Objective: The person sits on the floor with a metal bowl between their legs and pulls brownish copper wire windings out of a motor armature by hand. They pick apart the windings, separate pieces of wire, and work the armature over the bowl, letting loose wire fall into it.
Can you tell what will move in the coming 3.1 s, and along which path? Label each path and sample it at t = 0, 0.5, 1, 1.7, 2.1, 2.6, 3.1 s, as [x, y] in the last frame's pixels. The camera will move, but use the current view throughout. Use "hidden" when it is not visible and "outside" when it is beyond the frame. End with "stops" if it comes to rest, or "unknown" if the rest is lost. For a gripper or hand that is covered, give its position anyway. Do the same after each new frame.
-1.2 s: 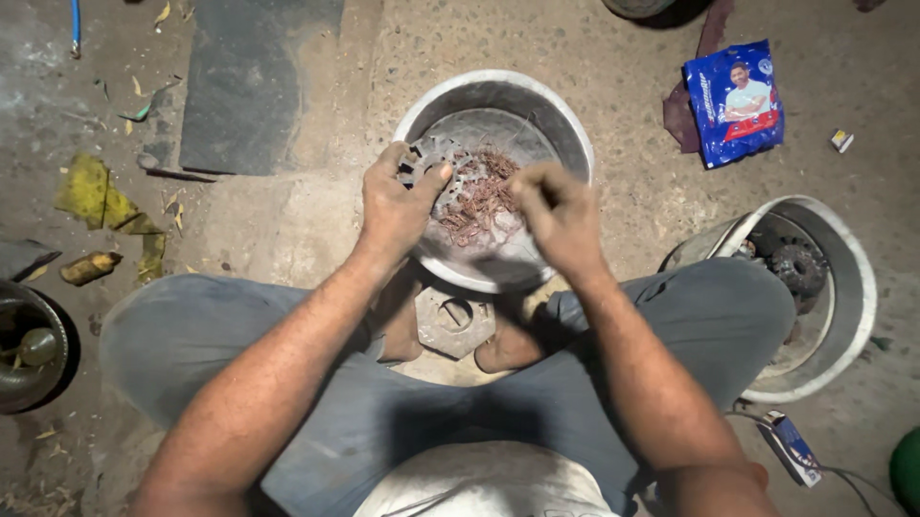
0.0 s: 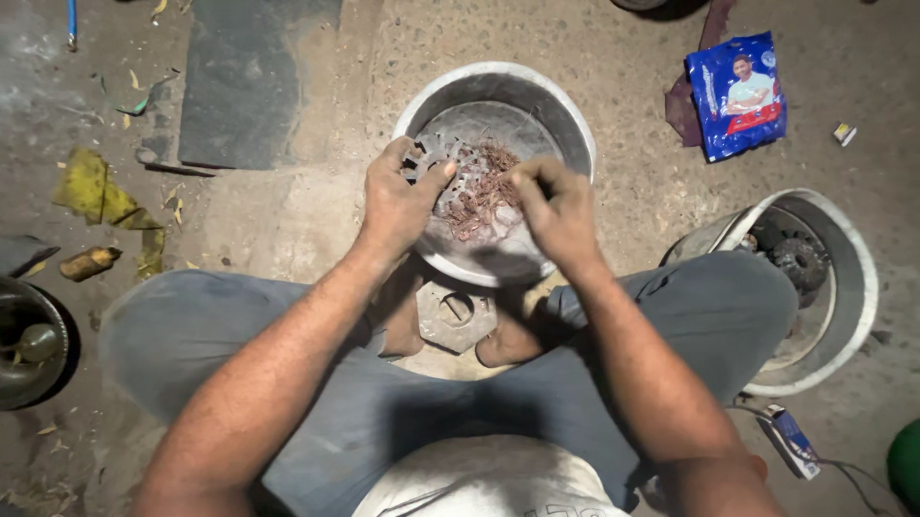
brownish copper wire winding: [489, 190] [486, 189] [478, 193] [473, 212] [489, 190] [476, 195] [485, 187]

